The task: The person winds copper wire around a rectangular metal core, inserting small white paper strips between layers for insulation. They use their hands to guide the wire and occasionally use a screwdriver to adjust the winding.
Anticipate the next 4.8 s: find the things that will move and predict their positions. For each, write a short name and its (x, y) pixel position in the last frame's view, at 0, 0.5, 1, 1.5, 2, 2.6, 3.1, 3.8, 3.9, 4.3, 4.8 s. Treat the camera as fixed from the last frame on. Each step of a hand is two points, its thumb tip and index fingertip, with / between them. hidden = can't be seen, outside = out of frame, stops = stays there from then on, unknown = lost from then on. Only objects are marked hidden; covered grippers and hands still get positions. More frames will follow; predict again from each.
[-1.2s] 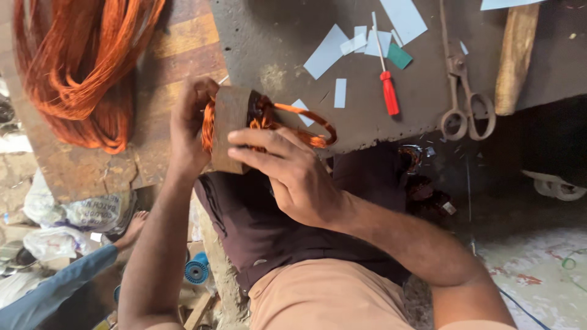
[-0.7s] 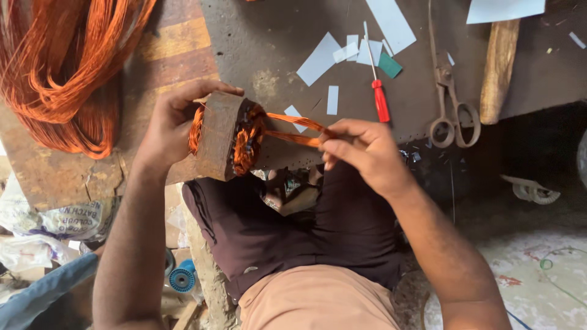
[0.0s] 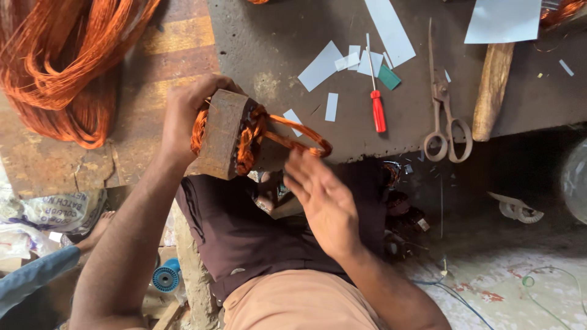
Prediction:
metal stator core with copper windings: (225, 134) (239, 148) stops
left hand: (234, 111)/(236, 88) (239, 126)/(249, 103) (246, 126)/(247, 98) (237, 136)/(234, 100) (248, 143)/(250, 133) (252, 145)/(255, 133) (244, 145)/(246, 135) (243, 139)/(245, 127) (242, 139)/(245, 127) (238, 141)/(241, 123) (236, 143)/(241, 121)
right hand: (321, 183)/(310, 153) (299, 187)/(292, 188) (287, 172)/(276, 158) (283, 162)/(274, 152) (284, 161)/(281, 153) (286, 159)/(277, 142) (284, 154)/(285, 151) (278, 145)/(276, 133) (278, 145)/(279, 136) (273, 148)/(278, 143) (276, 145)/(280, 137)

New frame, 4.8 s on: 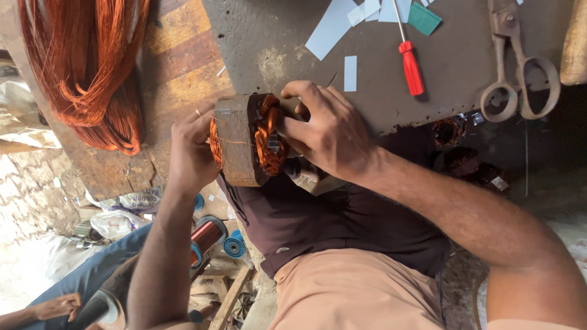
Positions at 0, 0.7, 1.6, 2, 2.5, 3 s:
metal stator core with copper windings: (240, 139) (240, 139) (253, 142) (253, 141) (247, 142) (246, 139)
small white paper strip: (298, 99) (298, 99) (298, 99) (298, 99) (298, 99) (310, 135)
left hand: (240, 135)/(239, 112) (246, 134)/(237, 119) (252, 135)/(259, 93) (252, 135)/(257, 93) (252, 148)/(238, 88) (209, 146)/(191, 126)
right hand: (278, 134)/(281, 124) (290, 127)/(291, 122) (302, 149)/(301, 147) (301, 154)/(293, 148) (341, 122)/(339, 102) (318, 158)/(314, 137)

